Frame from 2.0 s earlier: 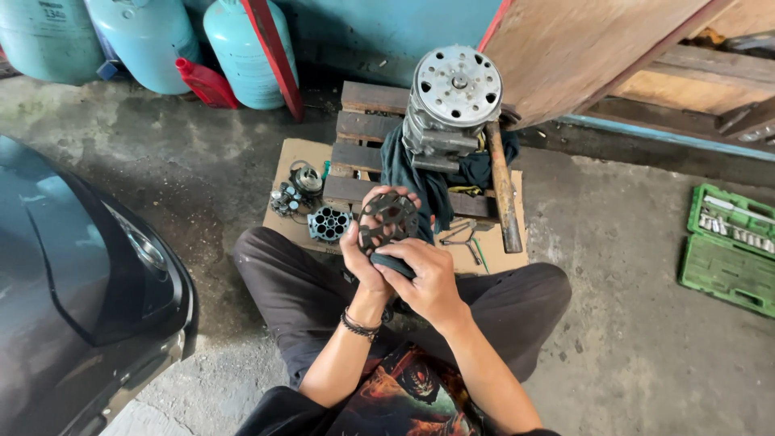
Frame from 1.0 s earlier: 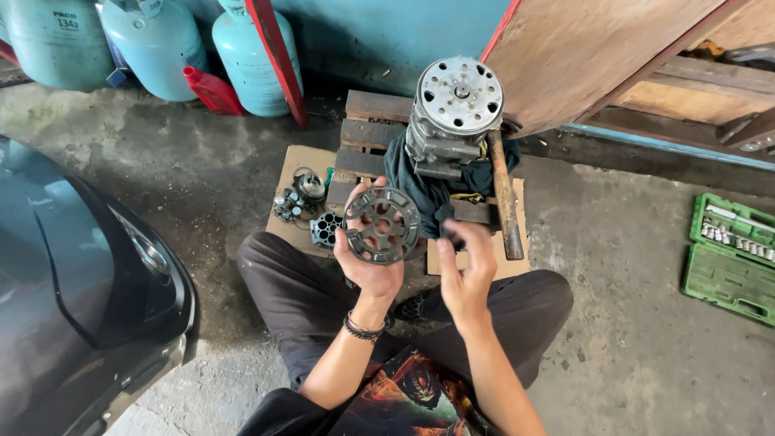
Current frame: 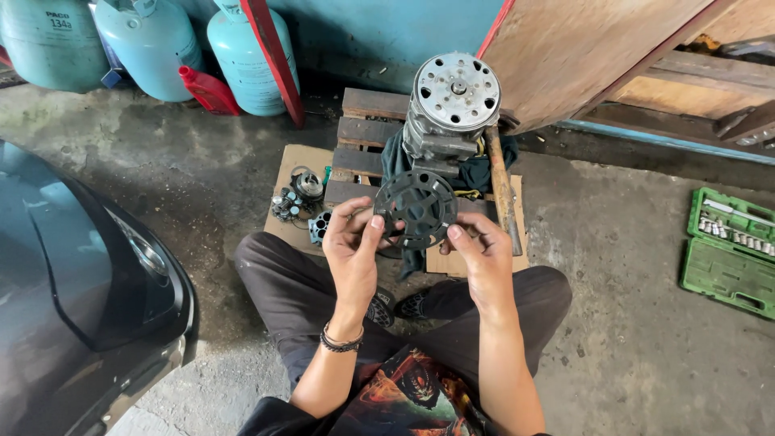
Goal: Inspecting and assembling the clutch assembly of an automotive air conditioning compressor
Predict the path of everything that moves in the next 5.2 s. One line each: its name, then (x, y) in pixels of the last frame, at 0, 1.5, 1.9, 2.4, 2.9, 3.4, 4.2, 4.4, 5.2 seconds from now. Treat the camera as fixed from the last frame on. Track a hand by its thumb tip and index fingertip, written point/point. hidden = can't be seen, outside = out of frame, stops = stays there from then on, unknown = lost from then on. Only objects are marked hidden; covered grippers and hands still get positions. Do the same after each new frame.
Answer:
dark round perforated gasket plate: (415, 210) (431, 226) (443, 197) (446, 198) (433, 205) (435, 190) (441, 219) (447, 200) (438, 182)
left hand: (376, 219)/(367, 202) (393, 226)/(396, 233) (400, 196)/(402, 204) (398, 195)/(406, 205) (392, 180)/(401, 187) (420, 221)/(427, 212) (408, 228)/(416, 218) (406, 224)/(412, 211) (398, 177)/(406, 159)
right hand: (452, 228)/(447, 220) (467, 229)/(466, 231) (484, 203)/(484, 204) (486, 203)/(485, 205) (463, 228)/(461, 232) (450, 226)/(451, 228) (474, 204)/(476, 200) (488, 194)/(489, 192) (479, 189)/(476, 190)

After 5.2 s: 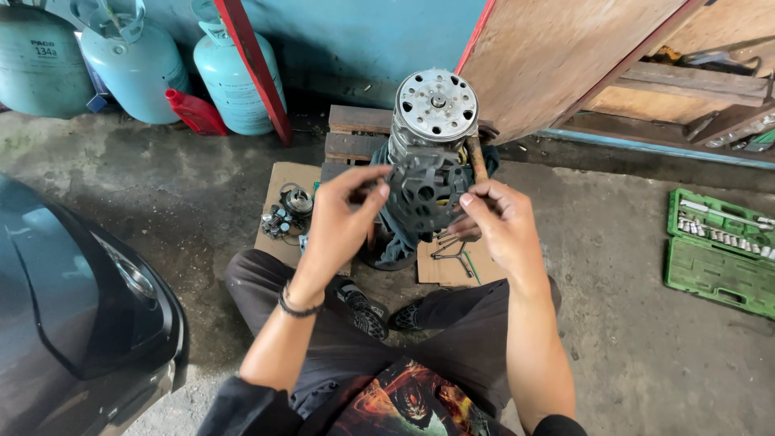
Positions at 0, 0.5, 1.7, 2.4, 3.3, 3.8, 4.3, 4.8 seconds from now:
dark round perforated gasket plate: (426, 191) (438, 104) (437, 105) (438, 106) (436, 103) (432, 100) (433, 122) (435, 157)
metal AC compressor body: (431, 124) (431, 124) (431, 124) (431, 124) (431, 124) (431, 124) (430, 136) (434, 158)
left hand: (387, 188)/(395, 170) (399, 97)/(406, 80) (399, 95)/(404, 83) (401, 96)/(408, 88) (407, 106)/(406, 78) (405, 101)/(403, 72) (402, 117)/(414, 85) (403, 157)/(424, 112)
right hand: (465, 197)/(463, 198) (481, 114)/(476, 123) (476, 105)/(478, 120) (476, 104)/(481, 121) (472, 107)/(478, 122) (468, 108)/(473, 120) (466, 133)/(466, 104) (467, 168)/(463, 124)

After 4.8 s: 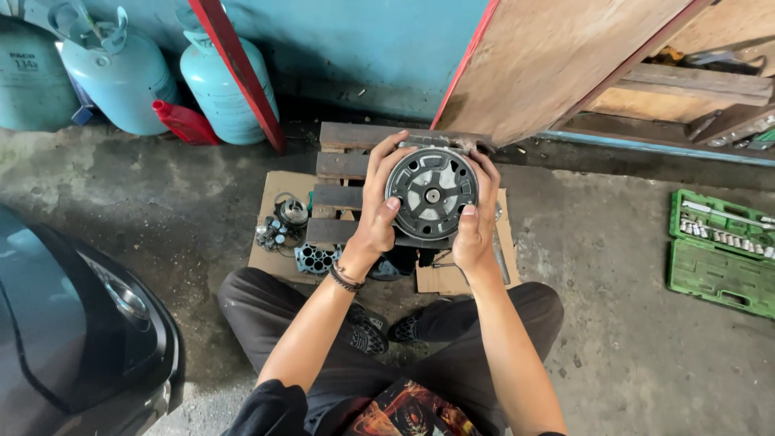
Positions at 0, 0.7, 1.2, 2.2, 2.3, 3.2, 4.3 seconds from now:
dark round perforated gasket plate: (432, 195) (440, 199) (429, 199) (425, 189) (424, 191) (395, 187) (375, 168)
metal AC compressor body: (431, 199) (430, 200) (425, 201) (425, 194) (424, 195) (416, 190) (398, 177)
left hand: (397, 200)/(419, 147) (397, 203)/(416, 151) (391, 202)/(411, 150) (404, 248)/(404, 143) (417, 258)/(409, 148) (427, 232)/(414, 140) (421, 211)/(401, 126)
right hand: (466, 206)/(461, 155) (464, 207)/(457, 158) (461, 208)/(452, 157) (463, 194)/(452, 150) (463, 195)/(453, 152) (397, 222)/(408, 188) (429, 205)/(459, 158)

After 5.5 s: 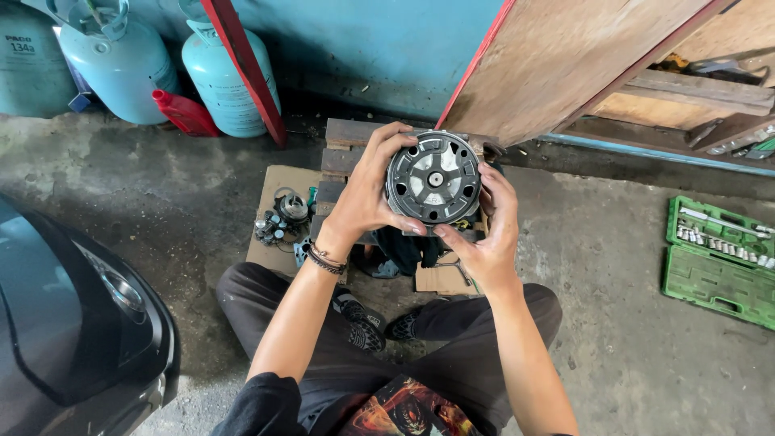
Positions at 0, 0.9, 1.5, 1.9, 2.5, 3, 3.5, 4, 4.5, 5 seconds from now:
dark round perforated gasket plate: (435, 179) (450, 138) (481, 136) stops
metal AC compressor body: (432, 185) (441, 158) (292, 75) stops
left hand: (426, 240)/(415, 139) (434, 163)/(419, 91) (372, 124)/(375, 102) (373, 172)/(381, 174) (483, 303)/(494, 261) (479, 282)/(493, 277) (440, 260)/(443, 250) (423, 219)/(427, 220) (424, 203)/(423, 212) (433, 198)/(424, 188)
right hand: (429, 227)/(483, 177) (443, 177)/(479, 131) (510, 152)/(506, 138) (546, 183)/(527, 200) (590, 261)/(538, 211) (603, 227)/(645, 203) (523, 163)/(535, 160) (500, 144)/(489, 146) (480, 174)/(464, 184) (446, 178)/(448, 184)

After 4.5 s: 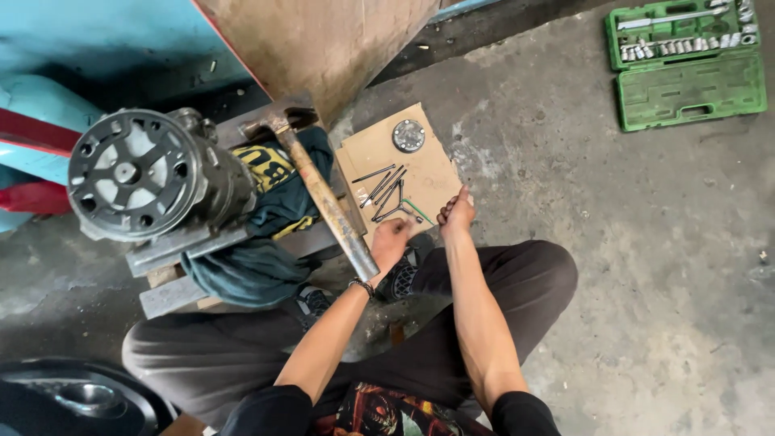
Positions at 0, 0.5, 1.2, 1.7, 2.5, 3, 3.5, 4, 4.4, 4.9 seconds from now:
dark teal cloth rag: (254, 254) (254, 254) (254, 254) (254, 254) (254, 254) (254, 254) (254, 254) (254, 254) (254, 254) (387, 262)
round silver compressor end cover: (408, 136) (408, 136) (427, 180) (440, 204) (460, 209) (463, 256) (428, 299) (363, 357) (342, 304) (347, 294)
left hand: (410, 225)/(410, 233) (420, 218)/(411, 206) (400, 281)/(403, 279) (413, 318)/(416, 313) (421, 334)/(427, 328) (429, 370)/(438, 363) (414, 293)/(394, 248) (311, 302)/(363, 246) (290, 276)/(324, 243) (321, 262)/(347, 224)
right hand: (469, 187)/(453, 199) (436, 190)/(438, 196) (420, 202)/(449, 177) (442, 229)/(446, 187) (479, 198)/(447, 184) (491, 203)/(447, 174) (511, 235)/(460, 188) (420, 263)/(397, 286) (408, 274)/(436, 244) (405, 268)/(410, 256)

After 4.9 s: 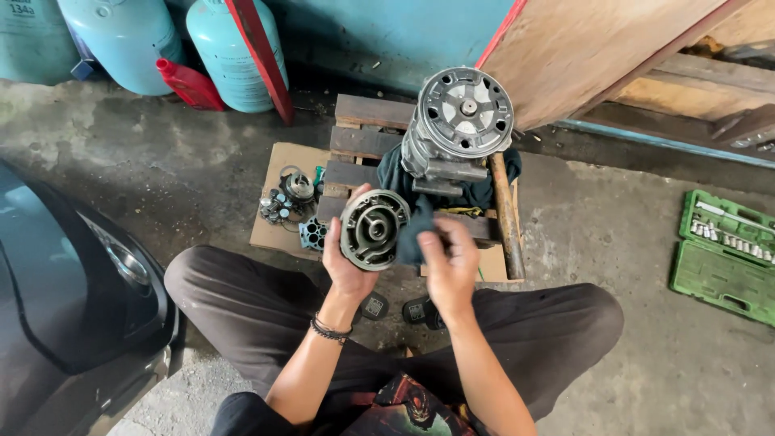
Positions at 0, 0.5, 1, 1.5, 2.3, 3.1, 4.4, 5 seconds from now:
dark teal cloth rag: (415, 206) (392, 198) (385, 196) (388, 205) (398, 210) (404, 213) (411, 220) (419, 220)
round silver compressor end cover: (375, 229) (372, 233) (373, 230) (372, 227) (378, 224) (377, 218) (363, 226) (355, 234)
left hand: (333, 218)/(363, 185) (342, 227)/(367, 191) (342, 220)/(370, 188) (343, 213)/(374, 183) (345, 193)/(380, 181) (336, 187)/(377, 182) (327, 196)/(360, 186) (319, 202)/(354, 185)
right hand: (418, 234)/(424, 223) (359, 227)/(353, 214) (374, 216)/(367, 206) (360, 237)/(348, 235) (361, 237)/(356, 226) (361, 253)/(355, 251) (389, 251)/(385, 249) (400, 237)/(399, 226)

